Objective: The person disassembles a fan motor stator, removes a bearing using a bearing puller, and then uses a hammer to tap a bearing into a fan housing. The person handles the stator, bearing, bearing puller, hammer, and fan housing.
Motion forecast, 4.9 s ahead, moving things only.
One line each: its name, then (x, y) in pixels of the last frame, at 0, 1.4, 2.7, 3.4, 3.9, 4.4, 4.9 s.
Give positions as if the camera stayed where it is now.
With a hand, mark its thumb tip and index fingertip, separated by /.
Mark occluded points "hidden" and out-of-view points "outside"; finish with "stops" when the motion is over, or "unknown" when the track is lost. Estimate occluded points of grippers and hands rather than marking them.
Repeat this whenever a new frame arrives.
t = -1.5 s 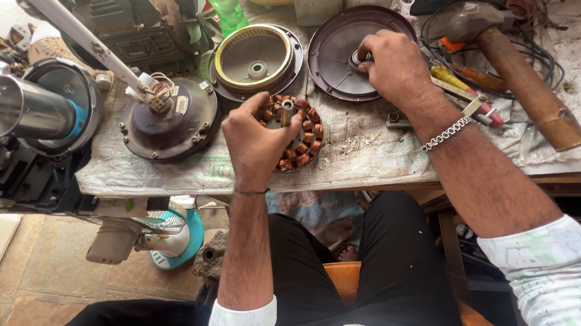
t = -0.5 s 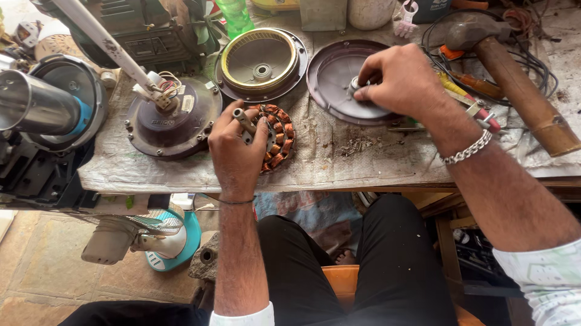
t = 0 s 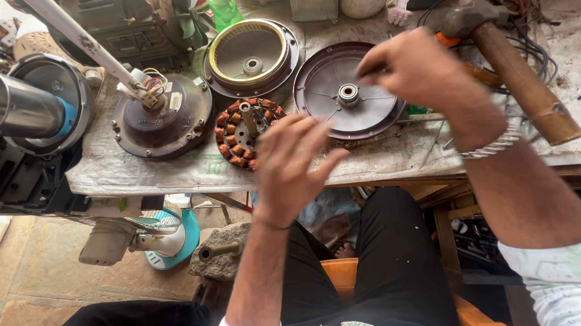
round maroon fan housing cover: (350, 90) (357, 98) (365, 129) (365, 132) (362, 113) stops
small steel ball bearing: (348, 92) (351, 101) hidden (366, 128) stops
hammer with wooden handle: (501, 56) (501, 56) (508, 59) (518, 53) (445, 105) (445, 96) (455, 87)
left hand: (348, 154)/(333, 122) (335, 138)/(352, 125) (360, 130)/(360, 123) (353, 103)/(330, 84) (342, 92)/(324, 81) stops
right hand: (366, 83)/(358, 74) (416, 111)/(417, 84) (480, 64)/(514, 59) (481, 49)/(489, 31) (403, 116)/(408, 96) (397, 101)/(400, 88) (402, 97)/(403, 80)

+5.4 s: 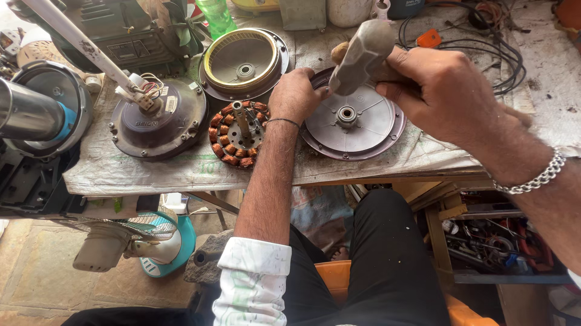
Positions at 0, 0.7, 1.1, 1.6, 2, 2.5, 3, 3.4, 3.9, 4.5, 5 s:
hammer with wooden handle: (422, 80) (420, 94) (419, 92) (425, 81) (429, 75) (422, 99) (428, 93) (420, 98) (421, 84) (421, 102) (421, 83)
right hand: (383, 95)/(387, 71) (379, 103)/(382, 83) (381, 105)/(382, 77) (383, 101)/(384, 74) (390, 96)/(388, 80) (386, 109)/(381, 85) (390, 105)/(385, 88) (378, 111)/(372, 89) (386, 103)/(384, 82) (384, 117)/(382, 88) (386, 103)/(384, 81)

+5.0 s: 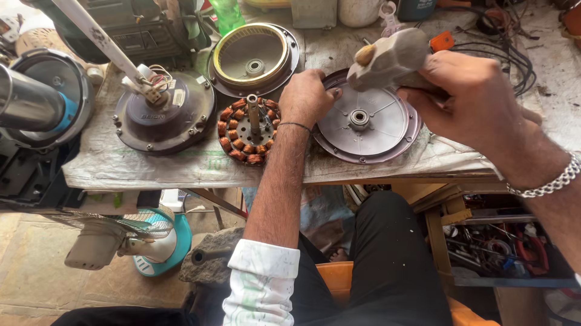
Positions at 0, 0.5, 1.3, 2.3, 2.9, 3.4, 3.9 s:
round maroon fan housing cover: (366, 116) (366, 116) (362, 117) (364, 115) (367, 62) (373, 45) (370, 62)
small steel ball bearing: (359, 118) (359, 118) (359, 118) (359, 118) (361, 65) (371, 45) hidden
hammer with wooden handle: (440, 81) (438, 92) (439, 99) (515, 61) stops
left hand: (340, 95)/(324, 88) (343, 93)/(324, 83) (340, 93)/(322, 84) (342, 89)/(327, 82) (323, 29)/(316, 39) (309, 62)/(342, 96) (249, 60)/(311, 96)
right hand: (399, 102)/(398, 79) (397, 111)/(395, 84) (394, 112)/(392, 87) (382, 117)/(368, 111) (407, 66)/(409, 49) (412, 61)/(413, 61) (399, 115)/(384, 20)

